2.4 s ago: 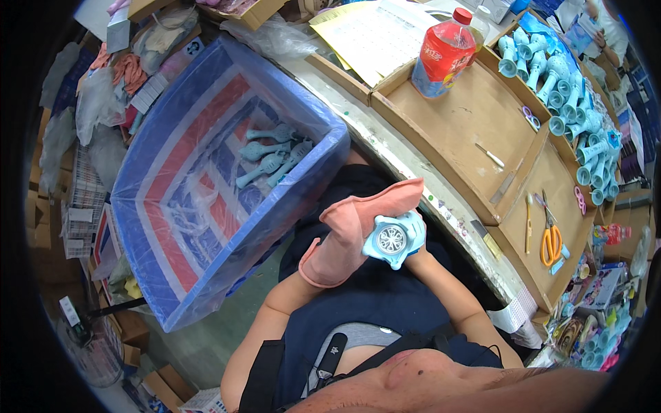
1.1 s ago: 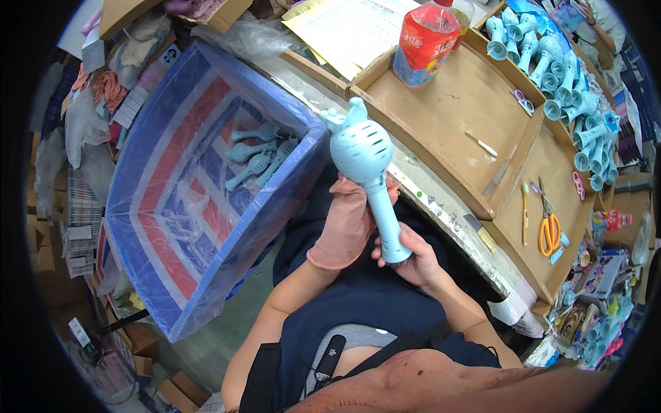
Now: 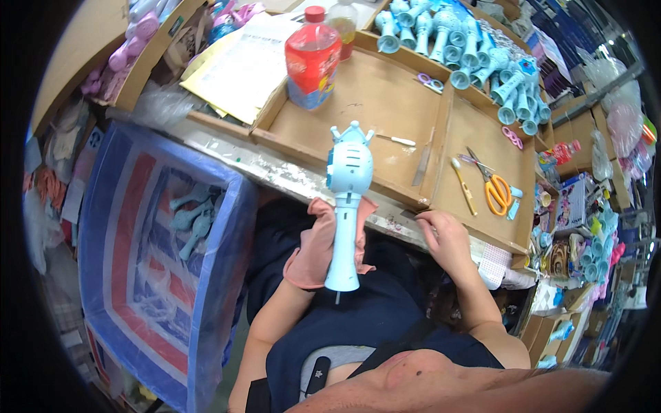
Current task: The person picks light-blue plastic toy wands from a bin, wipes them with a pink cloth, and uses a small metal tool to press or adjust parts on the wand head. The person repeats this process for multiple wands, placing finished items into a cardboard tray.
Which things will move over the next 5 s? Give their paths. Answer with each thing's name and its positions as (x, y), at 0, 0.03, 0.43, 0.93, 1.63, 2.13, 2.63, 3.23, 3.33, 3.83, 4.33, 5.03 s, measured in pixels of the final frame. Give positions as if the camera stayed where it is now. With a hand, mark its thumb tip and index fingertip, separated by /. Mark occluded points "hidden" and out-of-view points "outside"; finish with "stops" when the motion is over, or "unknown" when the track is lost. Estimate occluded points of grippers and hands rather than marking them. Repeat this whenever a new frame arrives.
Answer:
small flat metal blade: (411, 215) (411, 215) (425, 228) (366, 225) (378, 212) (373, 238) (375, 234) (376, 238) (365, 243) (364, 244) (365, 243) (417, 222)
left hand: (338, 212)/(357, 230) (341, 212)/(358, 232) (343, 217)/(363, 235) (369, 237)/(371, 222) (357, 228)/(371, 221) (349, 219)/(371, 220) (366, 252)/(367, 235) (340, 211)/(370, 222) (333, 205)/(369, 222) (341, 208)/(371, 223) (335, 207)/(370, 223) (369, 241)/(368, 216)
right hand: (411, 236)/(410, 232) (417, 233)/(417, 225) (429, 238)/(434, 228) (371, 234)/(375, 228) (384, 223)/(388, 218) (384, 242)/(388, 236) (389, 226)/(392, 222) (394, 242)/(392, 236) (386, 246)/(381, 239) (387, 248)/(377, 242) (385, 247)/(378, 240) (425, 228)/(425, 222)

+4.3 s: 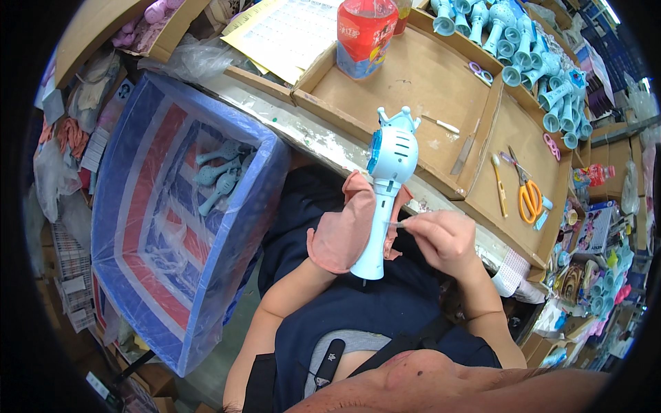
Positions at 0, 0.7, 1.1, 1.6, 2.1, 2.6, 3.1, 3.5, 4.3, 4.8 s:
light-blue toy wand: (386, 190) (385, 191) (385, 204) (382, 215) (360, 218) (348, 202) (330, 201) (387, 245) (357, 220) (350, 216)
pink cloth: (345, 228) (355, 228) (352, 241) (338, 242) (324, 227) (315, 225) (310, 243) (316, 240) (310, 251) (305, 252)
small flat metal blade: (396, 224) (448, 212) stops
white-handled metal pick: (442, 124) (442, 124) (442, 124) (442, 124) (434, 121) (441, 166) (401, 231) (465, 161) (379, 246) (376, 239)
left hand: (371, 182)/(403, 205) (399, 223)/(402, 197) (398, 229)/(405, 214) (376, 210)/(391, 232) (316, 169)/(384, 207) (295, 177)/(360, 187) (254, 192)/(331, 179) (364, 231)/(379, 239) (350, 229)/(357, 219) (342, 226)/(348, 215)
right hand: (414, 233)/(409, 224) (455, 220)/(456, 214) (411, 218)/(433, 189) (414, 196)/(400, 163) (440, 137)/(443, 126) (427, 181)/(420, 179) (385, 252)/(390, 239) (446, 170)/(454, 156) (383, 246)/(384, 262) (374, 243)/(376, 233)

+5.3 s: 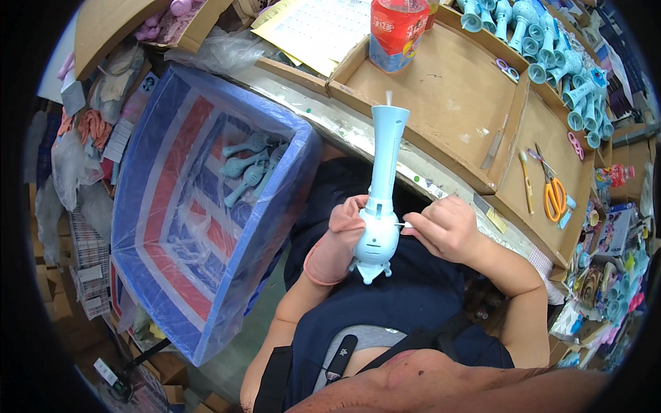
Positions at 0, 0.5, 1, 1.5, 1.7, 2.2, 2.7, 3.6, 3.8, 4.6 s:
light-blue toy wand: (380, 203) (373, 198) (375, 195) (372, 195) (373, 196) (376, 198) (371, 192) (364, 187) (370, 188) (375, 189)
white-handled metal pick: (408, 224) (410, 214) (410, 205) (411, 208) (410, 211) (415, 211) (412, 247) (400, 243) (403, 248) (409, 245)
left hand: (389, 248)/(384, 207) (369, 217)/(372, 200) (370, 210)/(385, 196) (372, 212)/(384, 199) (372, 216)/(384, 199) (378, 207)/(388, 204) (373, 215)/(385, 200) (362, 204)/(363, 184) (375, 210)/(373, 190) (383, 213)/(386, 192)
right hand: (406, 233)/(409, 221) (416, 207)/(418, 182) (420, 194)/(413, 179) (422, 197)/(414, 180) (413, 204)/(406, 189) (418, 204)/(418, 185) (423, 246)/(418, 237) (406, 238)/(400, 228) (406, 240)/(405, 231) (413, 240)/(413, 224)

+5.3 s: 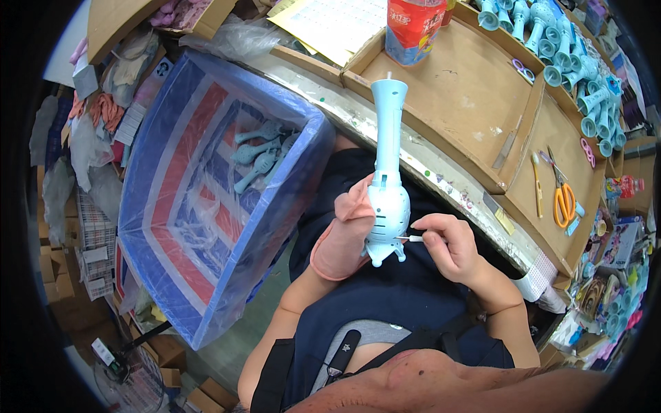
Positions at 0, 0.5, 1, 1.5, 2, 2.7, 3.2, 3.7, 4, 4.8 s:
light-blue toy wand: (387, 178) (389, 177) (392, 177) (395, 182) (408, 191) (405, 192) (406, 191) (397, 182) (393, 177) (419, 180)
pink cloth: (342, 232) (341, 233) (348, 229) (348, 231) (353, 241) (356, 239) (357, 238) (356, 230) (350, 234) (375, 233)
white-handled metal pick: (415, 239) (414, 241) (416, 240) (417, 246) (438, 233) (421, 229) (419, 238) (536, 161) hidden hidden
left hand: (379, 195)/(389, 179) (376, 189)/(388, 173) (386, 211)/(399, 178) (396, 222)/(404, 185) (405, 232)/(407, 183) (404, 210)/(402, 185) (408, 223)/(405, 186) (385, 208)/(391, 178) (375, 205)/(382, 178) (427, 245)/(413, 194)
right hand: (423, 240)/(418, 226) (413, 246)/(417, 240) (407, 248)/(414, 242) (419, 260)/(423, 249) (444, 241)/(447, 232) (433, 238)/(431, 227) (431, 247)/(423, 241) (524, 173)/(530, 161) (594, 190)/(594, 188) (642, 246)/(645, 245)

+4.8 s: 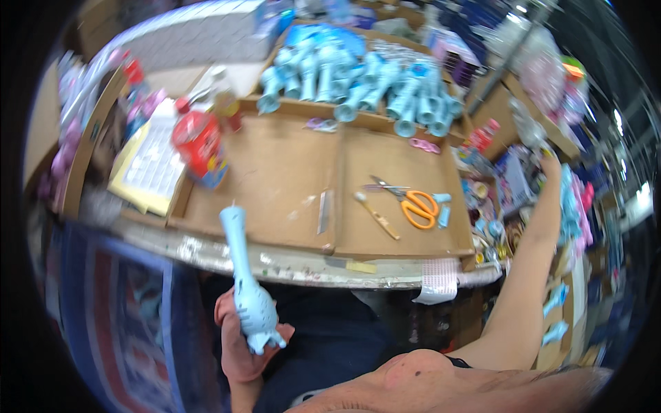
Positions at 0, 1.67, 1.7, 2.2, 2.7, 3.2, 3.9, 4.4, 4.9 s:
light-blue toy wand: (247, 286) (261, 280) (262, 280) (255, 283) (264, 278) (277, 276) (270, 277) stops
pink cloth: (238, 341) (250, 334) (250, 333) (241, 335) (245, 329) (256, 328) (251, 326) (251, 328) (240, 328)
black tweezers: hidden hidden hidden (273, 221) (230, 292) (232, 293) (205, 296) (240, 281) (403, 216)
left hand: (287, 330)/(248, 299) (288, 322)/(276, 309) (288, 322)/(276, 309) (282, 325)/(268, 311) (266, 300)/(275, 281) (290, 311)/(285, 304) (289, 312)/(284, 292) (276, 293)/(284, 285) (285, 323)/(266, 289)
right hand: (540, 157)/(543, 153) (575, 127)/(577, 128) (579, 126)/(580, 126) (317, 186)/(313, 160) (295, 285)/(290, 272) (280, 297)/(272, 284) (283, 287)/(277, 275) (289, 271)/(285, 263) (415, 209)/(423, 205)

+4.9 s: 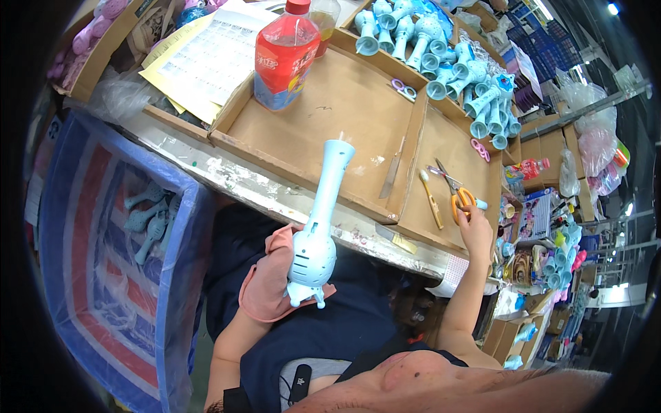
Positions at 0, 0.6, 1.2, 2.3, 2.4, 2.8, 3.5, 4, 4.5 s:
black tweezers: (461, 212) (439, 219) stops
purple-handled screwdriver: (436, 171) (442, 161) (390, 239) (374, 244) (376, 246) (374, 242) (372, 239) stops
left hand: (326, 286)/(310, 243) (339, 295)/(323, 253) (338, 292)/(327, 242) (319, 247)/(322, 236) (319, 244)/(324, 233) (313, 242)/(317, 226) (317, 249)/(304, 225) (304, 240)/(303, 228) (307, 245)/(305, 227)
right hand: (460, 206)/(466, 205) (444, 164)/(449, 158) (402, 245)/(423, 218) (387, 241)/(385, 246) (386, 243)/(385, 242) (388, 242)/(387, 238) (383, 240)/(383, 236) (382, 239)/(383, 232) (377, 240)/(383, 233)

